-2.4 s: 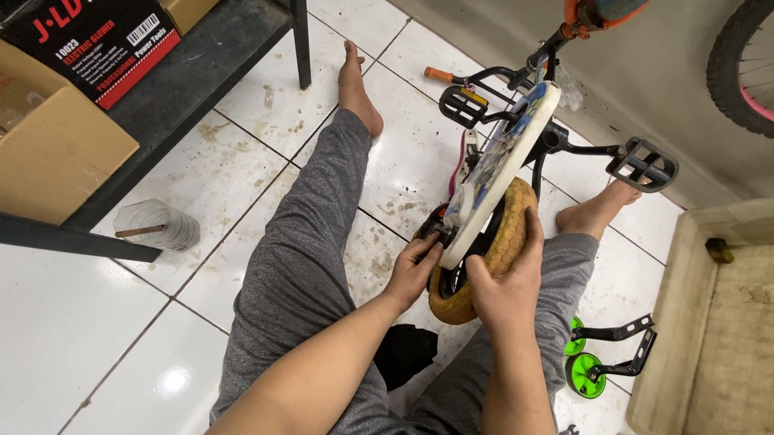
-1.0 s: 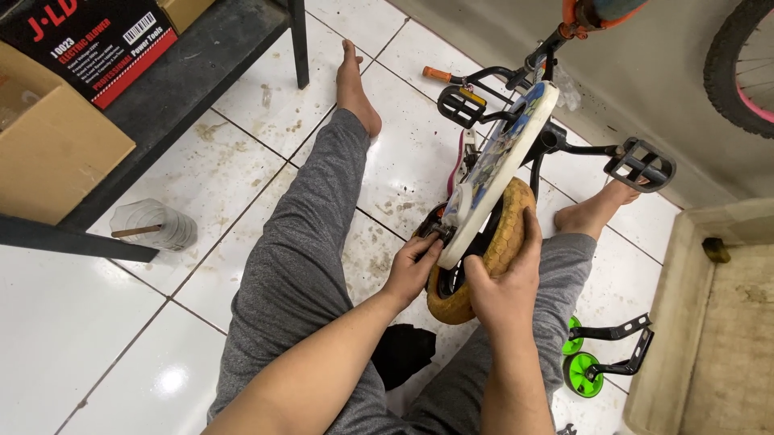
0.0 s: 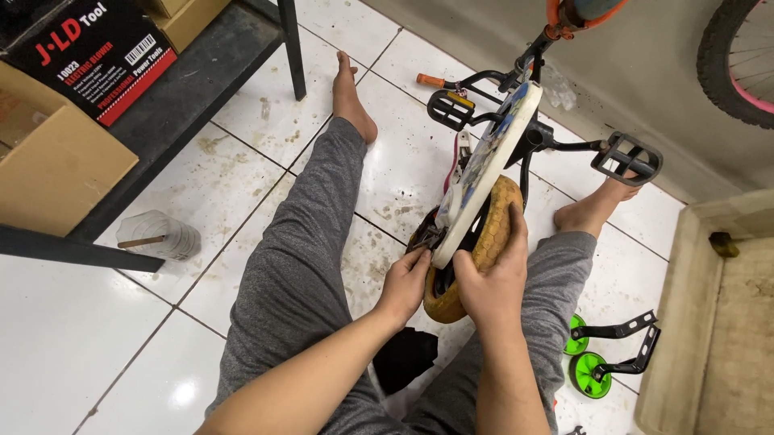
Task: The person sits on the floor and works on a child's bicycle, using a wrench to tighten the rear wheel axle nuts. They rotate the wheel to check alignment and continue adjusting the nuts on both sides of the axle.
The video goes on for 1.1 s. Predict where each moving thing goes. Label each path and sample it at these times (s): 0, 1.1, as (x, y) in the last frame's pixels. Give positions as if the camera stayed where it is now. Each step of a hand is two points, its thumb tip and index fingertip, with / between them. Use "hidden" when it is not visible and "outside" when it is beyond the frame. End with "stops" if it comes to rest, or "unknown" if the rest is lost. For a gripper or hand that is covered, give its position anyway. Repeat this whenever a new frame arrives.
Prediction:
left hand: (429, 251)/(430, 245) (410, 254)/(416, 242)

